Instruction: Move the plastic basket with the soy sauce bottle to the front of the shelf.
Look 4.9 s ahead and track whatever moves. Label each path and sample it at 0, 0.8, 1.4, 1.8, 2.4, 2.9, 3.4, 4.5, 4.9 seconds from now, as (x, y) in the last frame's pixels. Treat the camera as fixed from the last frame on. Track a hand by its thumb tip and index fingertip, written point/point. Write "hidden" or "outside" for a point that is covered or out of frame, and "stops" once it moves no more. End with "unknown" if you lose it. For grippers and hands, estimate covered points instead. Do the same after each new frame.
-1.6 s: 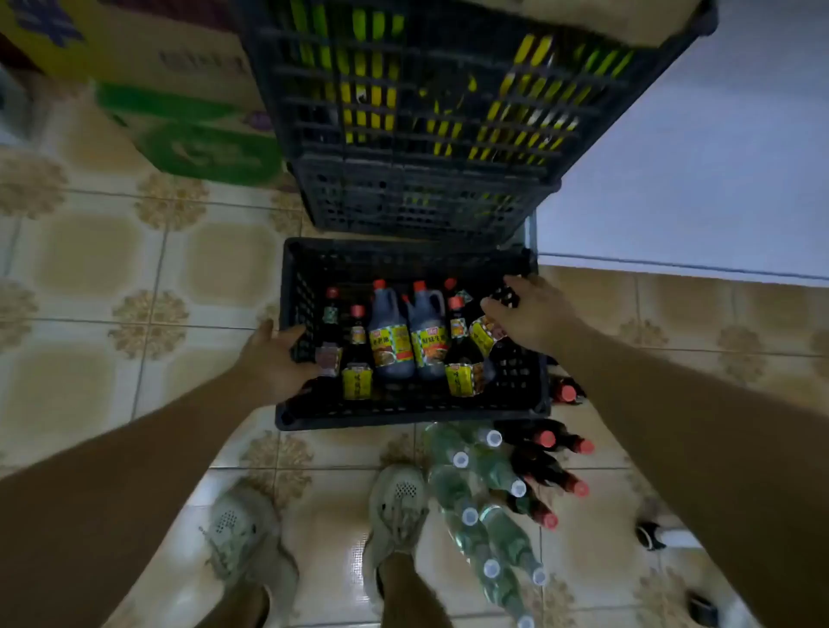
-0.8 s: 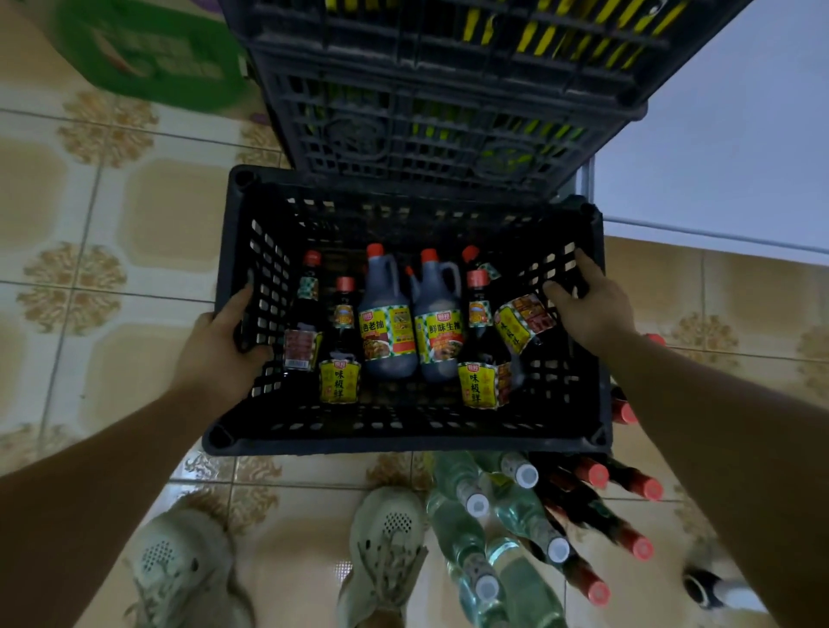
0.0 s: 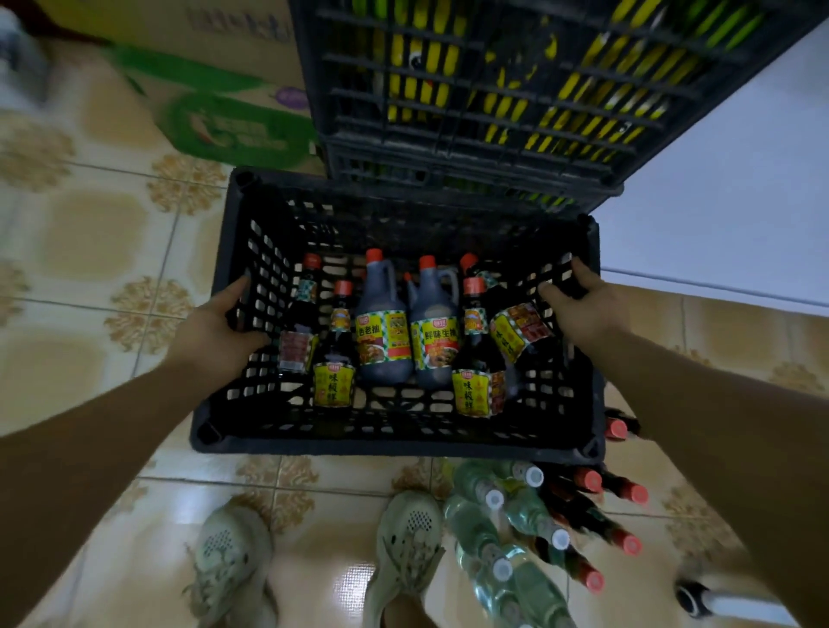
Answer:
black plastic basket: (404, 319) hidden hidden hidden hidden hidden hidden outside outside
large dark soy sauce jug: (382, 325) hidden hidden hidden hidden hidden hidden outside outside
small yellow-label soy sauce bottle: (478, 360) hidden hidden hidden hidden hidden hidden outside outside
small yellow-label soy sauce bottle: (510, 320) hidden hidden hidden hidden hidden hidden outside outside
large light soy sauce jug: (434, 329) hidden hidden hidden hidden hidden hidden outside outside

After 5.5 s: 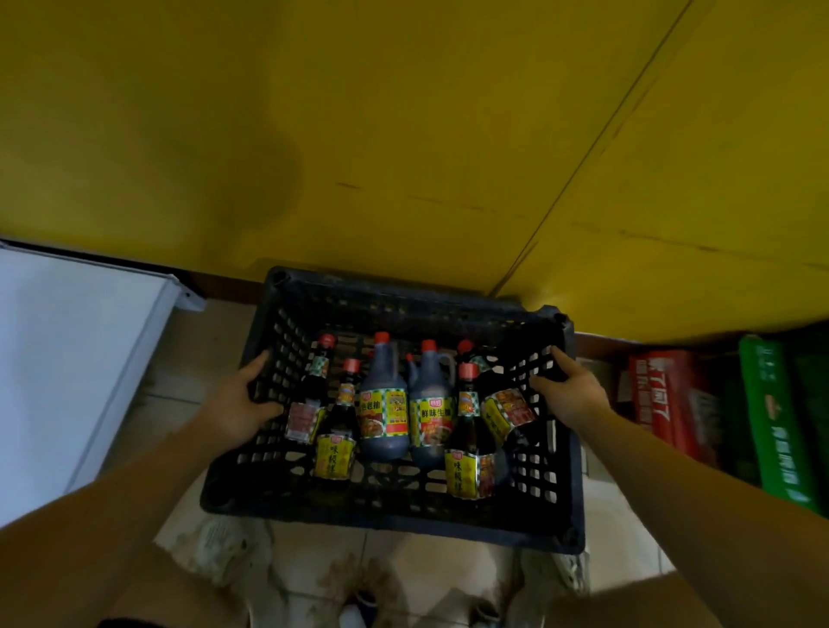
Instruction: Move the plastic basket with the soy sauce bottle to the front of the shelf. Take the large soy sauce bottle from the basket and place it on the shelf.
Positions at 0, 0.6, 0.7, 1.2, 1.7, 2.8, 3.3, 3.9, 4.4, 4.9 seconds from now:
large dark soy sauce jug: (382, 404) (383, 394) (383, 396) (383, 429) (383, 429) (384, 383) (356, 348) hidden hidden hidden
small yellow-label soy sauce bottle: (469, 443) (457, 422) (457, 421) (457, 423) (457, 423) (457, 423) (457, 423) hidden hidden hidden
small yellow-label soy sauce bottle: (500, 401) (484, 387) (484, 389) (483, 386) (483, 386) (483, 386) (483, 386) hidden hidden hidden
left hand: (279, 409)/(263, 350) (299, 390)/(285, 347) (300, 382)/(282, 336) (343, 442)/(324, 357) (368, 461)/(348, 391) (385, 415)/(366, 374) (371, 414)/(327, 318) unknown
right hand: (533, 375)/(553, 346) (503, 365)/(525, 339) (496, 362)/(526, 335) (462, 397)/(502, 338) (415, 397)/(446, 341) (387, 356)/(391, 347) (377, 285)/(380, 239) unknown

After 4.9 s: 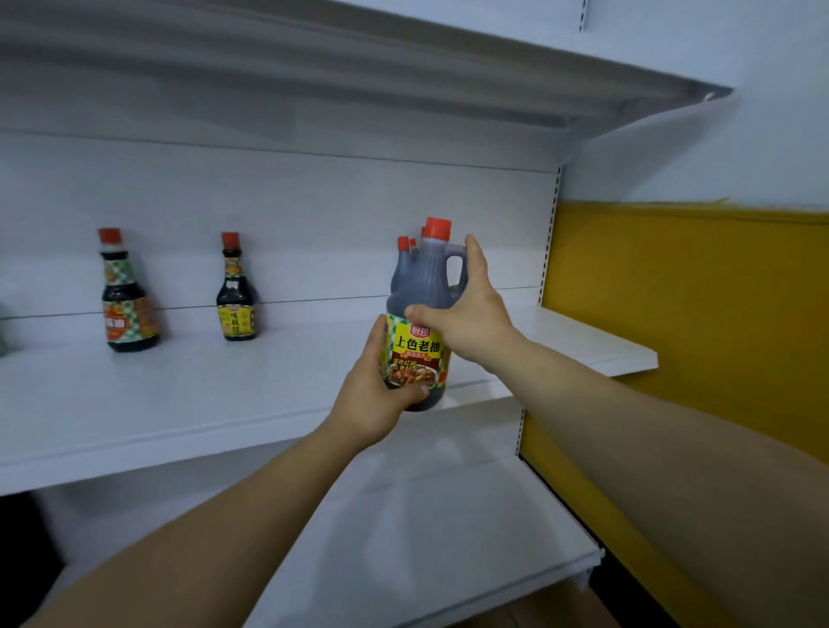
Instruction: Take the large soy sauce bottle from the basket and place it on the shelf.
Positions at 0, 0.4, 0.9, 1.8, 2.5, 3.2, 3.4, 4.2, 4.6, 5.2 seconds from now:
large dark soy sauce jug: (422, 320) (457, 308) (472, 290) (463, 276) stops
left hand: (430, 386)/(400, 312) (449, 358)/(427, 315) (452, 364)/(432, 347) (437, 319)/(408, 288) (441, 314)/(398, 283) (530, 415)/(512, 357) (589, 466)/(565, 395) outside outside outside
right hand: (410, 309)/(469, 233) (448, 299)/(488, 244) (474, 282)/(487, 256) (456, 285)/(475, 253) (455, 287)/(474, 252) (543, 340)/(565, 311) (609, 384)/(637, 346) outside outside outside

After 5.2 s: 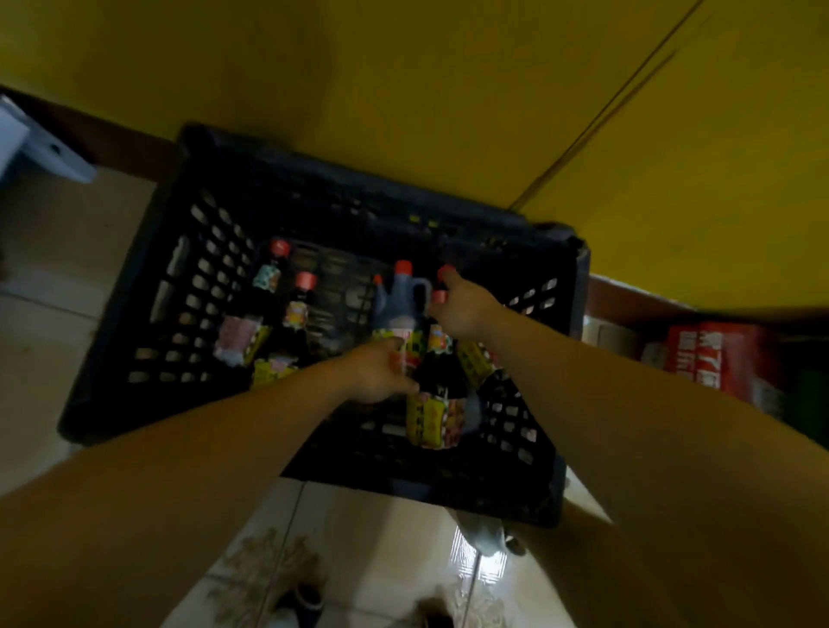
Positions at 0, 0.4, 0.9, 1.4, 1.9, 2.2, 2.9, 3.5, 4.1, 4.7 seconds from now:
small yellow-label soy sauce bottle: (437, 382) (432, 377) (366, 216) hidden hidden hidden hidden hidden hidden hidden
left hand: (416, 387)/(414, 353) (413, 415)/(418, 378) (354, 455)/(306, 94) unknown

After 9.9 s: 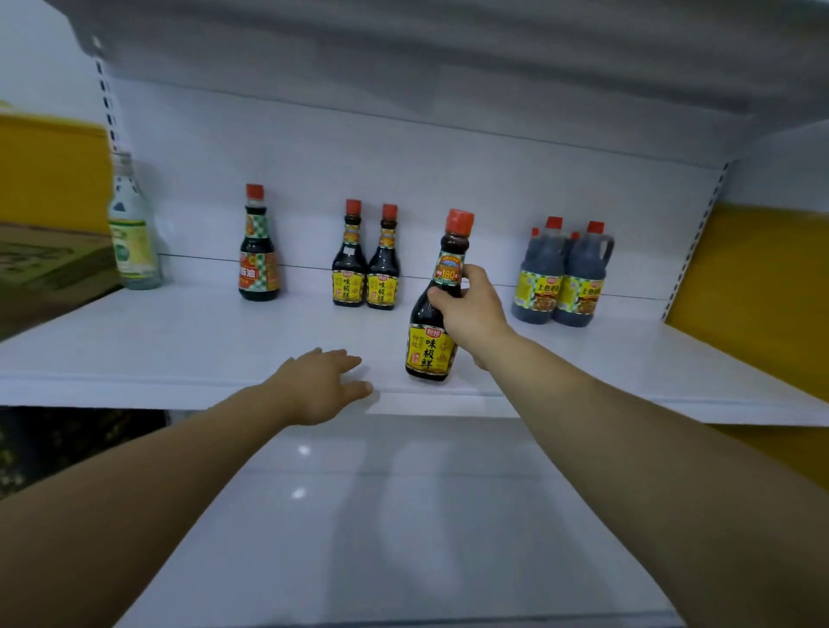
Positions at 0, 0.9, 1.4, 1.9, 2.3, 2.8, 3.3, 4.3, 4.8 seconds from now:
small yellow-label soy sauce bottle: (439, 304) (417, 272) (417, 263) (413, 264) (422, 270) (422, 270) hidden hidden hidden
left hand: (371, 382)/(358, 351) (390, 360)/(373, 335) (390, 360)/(373, 335) (391, 360)/(375, 337) (462, 397)/(444, 360) (731, 560)/(712, 468) outside outside outside
right hand: (431, 288)/(445, 271) (410, 277)/(420, 266) (410, 269)/(426, 255) (396, 284)/(421, 254) (499, 341)/(517, 300) (786, 505)/(821, 436) outside outside outside

